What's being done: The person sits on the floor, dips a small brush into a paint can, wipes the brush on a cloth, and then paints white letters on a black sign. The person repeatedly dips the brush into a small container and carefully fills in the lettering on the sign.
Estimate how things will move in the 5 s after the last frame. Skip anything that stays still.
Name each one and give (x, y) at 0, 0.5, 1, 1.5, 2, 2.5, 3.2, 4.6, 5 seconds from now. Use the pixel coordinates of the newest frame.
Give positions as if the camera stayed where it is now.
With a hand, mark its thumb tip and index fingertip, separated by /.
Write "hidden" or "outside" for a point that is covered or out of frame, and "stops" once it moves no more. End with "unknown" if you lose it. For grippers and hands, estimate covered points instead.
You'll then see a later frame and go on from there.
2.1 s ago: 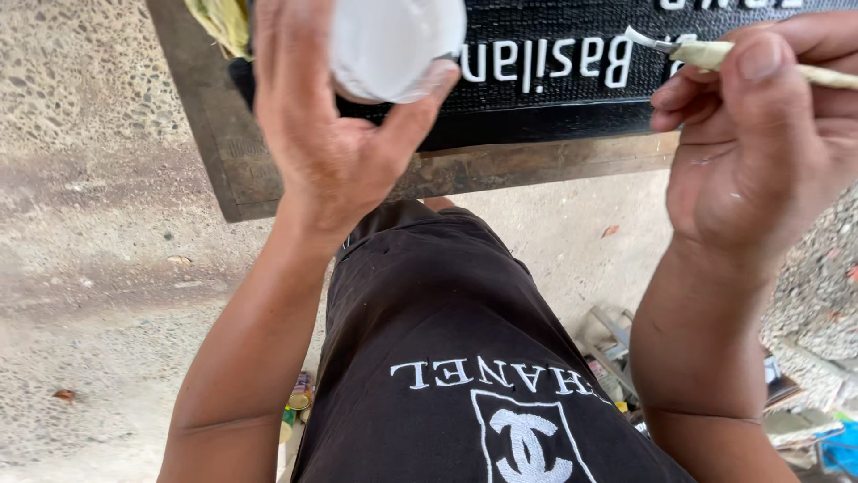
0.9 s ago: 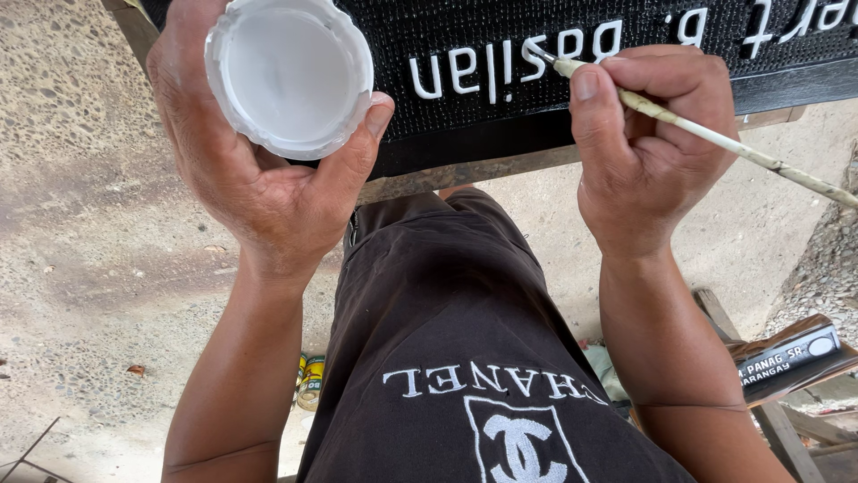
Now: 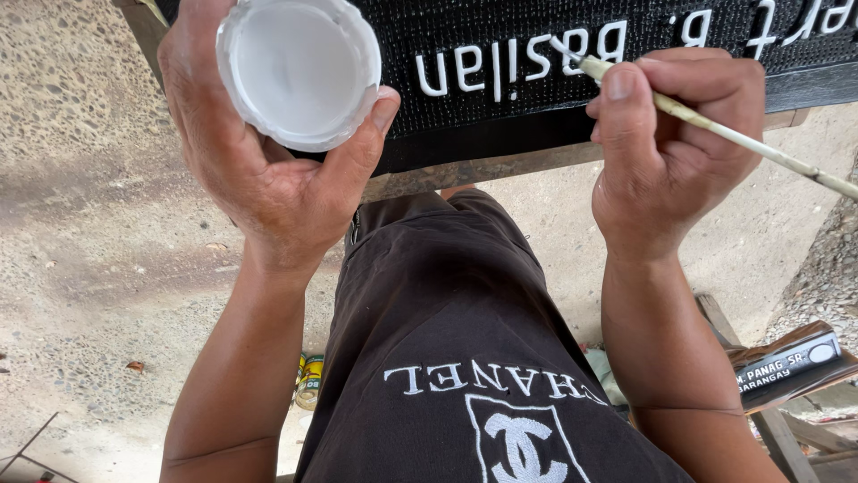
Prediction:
small clear plastic cup of white paint: (298, 70) (301, 71) (302, 69) (302, 70) (300, 72) (301, 69) (299, 69) (301, 68) (371, 97)
thin paintbrush with pale handle: (717, 129) (697, 122) (698, 123) (697, 119) (705, 126) (707, 128) (703, 132) (706, 130) (820, 131)
left hand: (381, 119)/(228, 24) (380, 124)/(236, 26) (380, 123)/(241, 23) (384, 120)/(240, 24) (382, 122)/(236, 29) (380, 121)/(236, 26) (381, 118)/(238, 30) (380, 122)/(240, 28) (435, 138)/(328, 54)
right hand: (630, 64)/(652, 74) (604, 66)/(626, 75) (604, 66)/(626, 76) (607, 67)/(627, 77) (618, 70)/(640, 85) (621, 73)/(640, 90) (616, 81)/(639, 93) (616, 83)/(641, 97) (813, 115)/(801, 128)

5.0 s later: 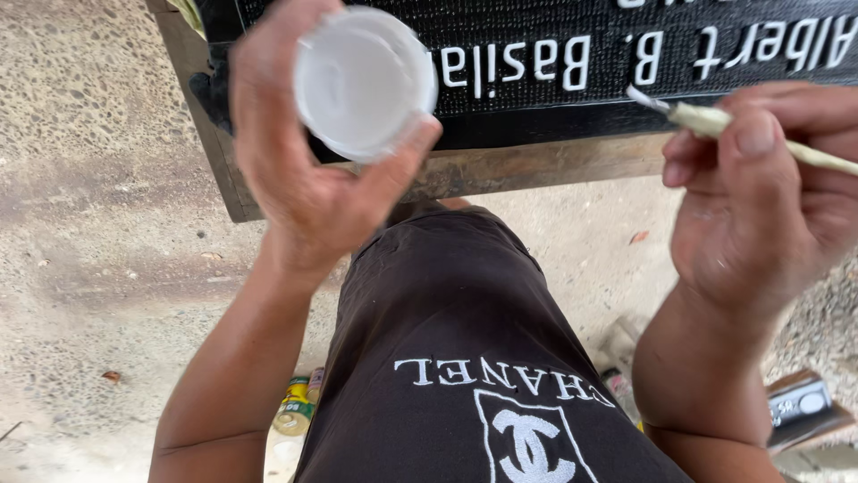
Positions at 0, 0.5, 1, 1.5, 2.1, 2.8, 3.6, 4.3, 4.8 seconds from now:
small clear plastic cup of white paint: (365, 83) (588, 185) (587, 178) (536, 188) (288, 93) (210, 83) stops
thin paintbrush with pale handle: (757, 137) (818, 206) (804, 192) (778, 236) (766, 115) (714, 109) (712, 104) (714, 101) (716, 108)
left hand: (422, 130)/(328, 37) (585, 203)/(588, 142) (567, 200)/(592, 132) (548, 223)/(537, 139) (360, 123)/(238, 69) (293, 110)/(129, 86) (292, 104)/(140, 82) (292, 93)/(145, 75) (293, 105)/(145, 75)
right hand: (751, 122)/(743, 135) (678, 200)/(715, 192) (633, 176)/(665, 175) (721, 208)/(731, 216) (686, 81)/(696, 88) (620, 63)/(646, 69) (623, 60)/(650, 67) (625, 63)/(653, 73) (625, 70)/(656, 78)

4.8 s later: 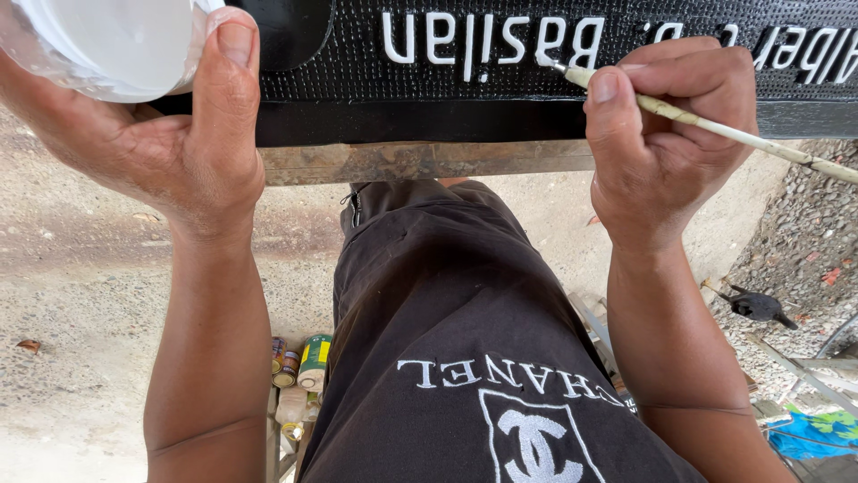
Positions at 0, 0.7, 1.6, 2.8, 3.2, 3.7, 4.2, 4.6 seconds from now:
small clear plastic cup of white paint: (110, 35) (104, 19) (499, 163) (473, 154) (163, 37) (87, 24) stops
thin paintbrush with pale handle: (708, 125) (717, 113) (691, 208) (710, 203) (687, 123) (668, 113) (661, 112) (660, 114)
left hand: (228, 64)/outside (223, 64)/outside (490, 180)/(480, 118) (500, 175)/(453, 93) (270, 82)/outside (194, 67)/outside (192, 63)/outside (189, 60)/outside
right hand: (619, 69)/(650, 83) (628, 47)/(651, 66) (607, 188)/(634, 182) (652, 177)/(664, 184) (613, 67)/(620, 77) (585, 51)/(603, 63) (582, 50)/(601, 65) (585, 55)/(602, 71)

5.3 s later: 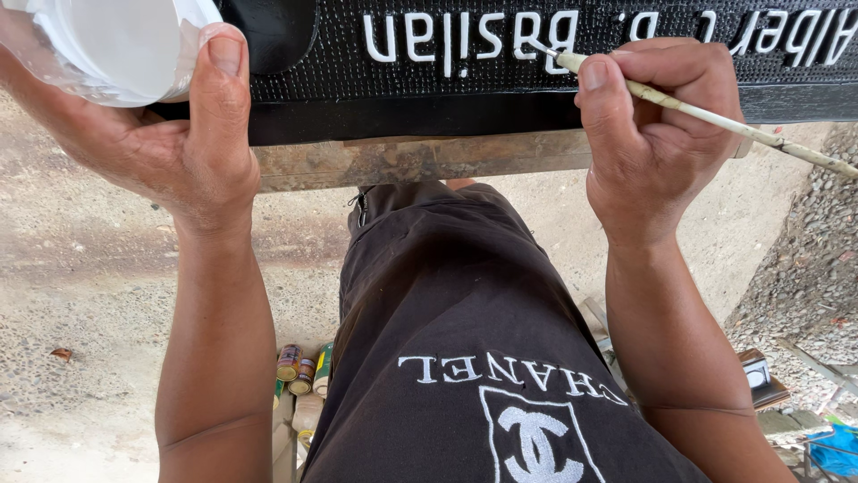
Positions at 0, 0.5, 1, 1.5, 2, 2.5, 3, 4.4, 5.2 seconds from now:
small clear plastic cup of white paint: (110, 38) (109, 37) (414, 155) (499, 167) (483, 167) (277, 83) (91, 43) (104, 44) (94, 39)
thin paintbrush with pale handle: (694, 111) (702, 109) (721, 146) (656, 200) (702, 192) (706, 114) (675, 98) (680, 102) (694, 103)
left hand: (215, 69)/(4, 42) (224, 71)/(1, 39) (455, 164)/(363, 85) (476, 189)/(489, 134) (496, 190)/(463, 120) (350, 117)/(208, 53) (192, 45)/outside (202, 53)/outside (202, 46)/outside
right hand: (606, 58)/(626, 74) (615, 54)/(633, 72) (697, 133)/(693, 139) (519, 174)/(551, 172) (643, 168)/(659, 173) (649, 83)/(650, 102) (579, 53)/(599, 61) (585, 56)/(604, 74) (602, 52)/(621, 68)

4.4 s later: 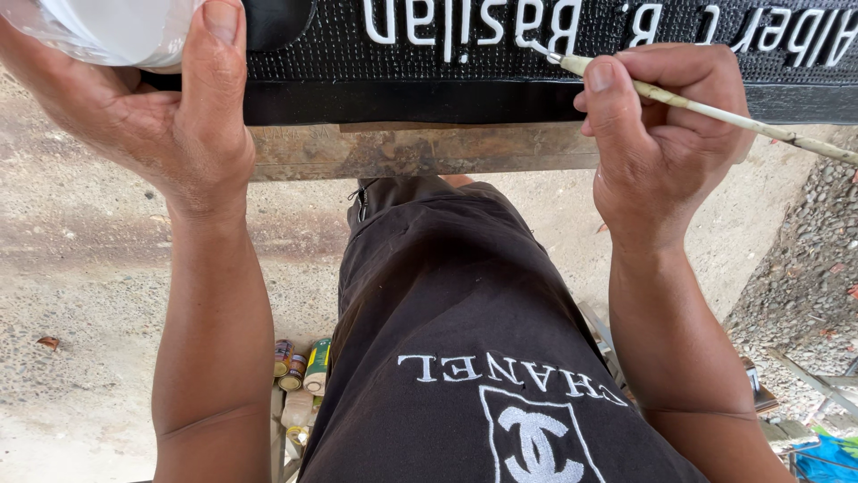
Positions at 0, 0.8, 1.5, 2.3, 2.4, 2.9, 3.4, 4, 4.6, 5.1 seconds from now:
small clear plastic cup of white paint: (114, 21) (103, 16) (111, 17) (111, 18) (115, 26) (518, 186) (562, 187) (551, 186) (446, 152) outside
thin paintbrush with pale handle: (700, 107) (715, 109) (695, 101) (707, 104) (740, 113) (764, 231) (764, 245) (793, 227) (768, 177) (712, 103)
left hand: (213, 36)/outside (213, 29)/outside (221, 29)/outside (221, 33)/outside (232, 40)/outside (542, 208)/(522, 119) (540, 206)/(570, 150) (571, 215)/(559, 133) (485, 178)/(416, 78) (150, 30)/outside
right hand: (606, 57)/(623, 76) (623, 53)/(641, 70) (600, 51)/(622, 67) (630, 58)/(644, 70) (677, 65)/(685, 78) (699, 204)/(730, 203) (588, 200)/(627, 198) (727, 197)/(738, 204) (723, 149)/(719, 155) (624, 37)/(639, 56)

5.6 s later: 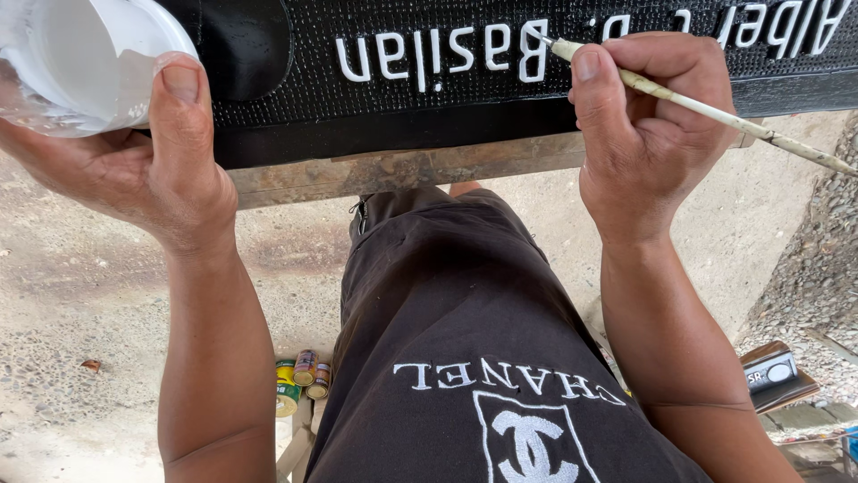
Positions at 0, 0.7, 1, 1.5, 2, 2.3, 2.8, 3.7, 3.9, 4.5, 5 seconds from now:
small clear plastic cup of white paint: (88, 62) (89, 61) (88, 59) (83, 56) (360, 137) (560, 158) (588, 167) (157, 81) (113, 58) (122, 73) (123, 75)
thin paintbrush with pale handle: (690, 103) (691, 99) (693, 98) (708, 95) (787, 103) (789, 197) (800, 191) (720, 104) (711, 101) (704, 94) (701, 95)
left hand: (174, 96)/outside (176, 91)/outside (179, 94)/outside (176, 91)/outside (414, 164)/(298, 92) (559, 181)/(558, 108) (559, 189)/(587, 125) (264, 111)/(65, 56) (216, 97)/(5, 71) (217, 113)/(18, 92) (216, 114)/(20, 95)
right hand: (600, 49)/(617, 60) (604, 45)/(625, 57) (606, 40)/(625, 54) (617, 38)/(633, 56) (766, 92)/(756, 95) (674, 181)/(706, 182) (666, 169)/(700, 163) (630, 58)/(642, 72) (617, 44)/(633, 61) (613, 43)/(633, 57) (610, 40)/(630, 61)

